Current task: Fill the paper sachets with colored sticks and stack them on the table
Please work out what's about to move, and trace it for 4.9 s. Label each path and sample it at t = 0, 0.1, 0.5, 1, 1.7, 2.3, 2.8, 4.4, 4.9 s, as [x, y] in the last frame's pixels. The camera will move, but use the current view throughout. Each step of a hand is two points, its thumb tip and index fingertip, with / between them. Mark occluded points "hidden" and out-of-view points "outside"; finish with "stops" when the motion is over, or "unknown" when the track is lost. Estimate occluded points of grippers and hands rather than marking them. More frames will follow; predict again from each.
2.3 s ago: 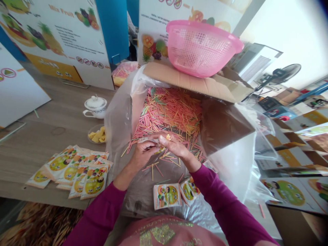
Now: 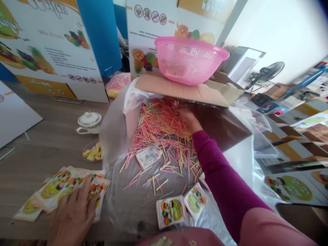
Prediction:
fruit-print paper sachet: [149, 156] [149, 156] [149, 156] [149, 156] [149, 156] [149, 155] [153, 157] hidden [93, 195]
left hand: [95, 195]/[91, 177] [95, 195]/[91, 177] [139, 173]/[139, 168] [149, 163]/[152, 163] [152, 160]/[151, 164] [146, 164]/[149, 164] [156, 159]/[151, 164] unknown

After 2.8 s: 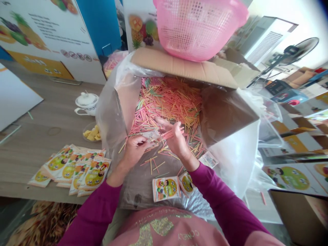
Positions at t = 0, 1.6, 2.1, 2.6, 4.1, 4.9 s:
fruit-print paper sachet: [150, 139] hidden [95, 171] stops
bunch of colored sticks: hidden hidden [182, 103] [171, 138] [163, 132] [178, 127]

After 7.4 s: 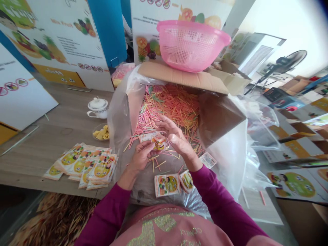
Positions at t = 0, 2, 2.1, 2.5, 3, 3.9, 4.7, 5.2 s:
fruit-print paper sachet: [155, 143] [117, 164] stops
bunch of colored sticks: hidden [178, 119] [178, 122] [173, 130] [181, 125] [172, 134] [170, 138] [173, 132]
left hand: [156, 144]/[156, 144] [137, 158]/[143, 156] [140, 156]/[146, 154] [150, 147]/[153, 147] [149, 144]/[152, 147] [147, 145]/[150, 147] [148, 145]/[147, 149] [158, 144]/[154, 146]
right hand: [167, 138]/[157, 120] [174, 115]/[174, 120] [174, 119]/[174, 125] [170, 130]/[169, 132] [178, 123]/[175, 124] [165, 131]/[167, 140] [163, 135]/[159, 134] [178, 119]/[156, 126]

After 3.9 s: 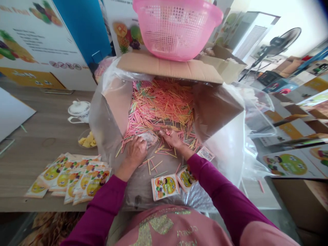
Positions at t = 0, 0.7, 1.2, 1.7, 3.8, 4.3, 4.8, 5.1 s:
fruit-print paper sachet: [147, 139] [145, 141] [149, 141] [151, 142] [90, 183] stops
bunch of colored sticks: [167, 133] [165, 137] [165, 133] [157, 139] hidden hidden hidden hidden
bunch of colored sticks: hidden hidden hidden hidden hidden [177, 117] [173, 127] [180, 125]
left hand: [141, 146]/[145, 148] [142, 146]/[142, 151] [152, 145]/[148, 148] [157, 143]/[156, 143] [122, 171]/[128, 161] [143, 157]/[146, 154] [146, 148]/[150, 149] [147, 147]/[149, 147]
right hand: [158, 130]/[162, 139] [157, 135]/[153, 133] [170, 118]/[147, 127] [159, 136]/[151, 119] unknown

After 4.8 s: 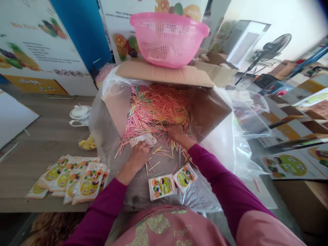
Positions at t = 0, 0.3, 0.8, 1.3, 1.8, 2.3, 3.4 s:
bunch of colored sticks: [170, 130] [176, 127] [171, 132] [177, 125] [164, 136] [172, 128] [152, 142]
left hand: [144, 150]/[147, 151] [145, 149]/[147, 150] [141, 151]/[144, 153] [138, 151]/[143, 153] [138, 150]/[142, 152] [142, 145]/[141, 149] [150, 144]/[148, 145]
right hand: [169, 131]/[166, 132] [175, 128]/[171, 127] [169, 133]/[166, 134] [170, 120]/[168, 127] [156, 135]/[164, 139] [164, 122]/[160, 123] [149, 140]/[140, 132]

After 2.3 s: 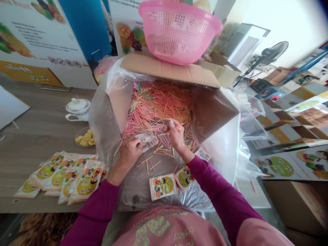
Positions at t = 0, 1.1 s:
bunch of colored sticks: [176, 127] [157, 140]
left hand: [143, 143]/[142, 147] [154, 142]/[151, 143]
right hand: [169, 120]/[164, 121] [156, 138]/[144, 129]

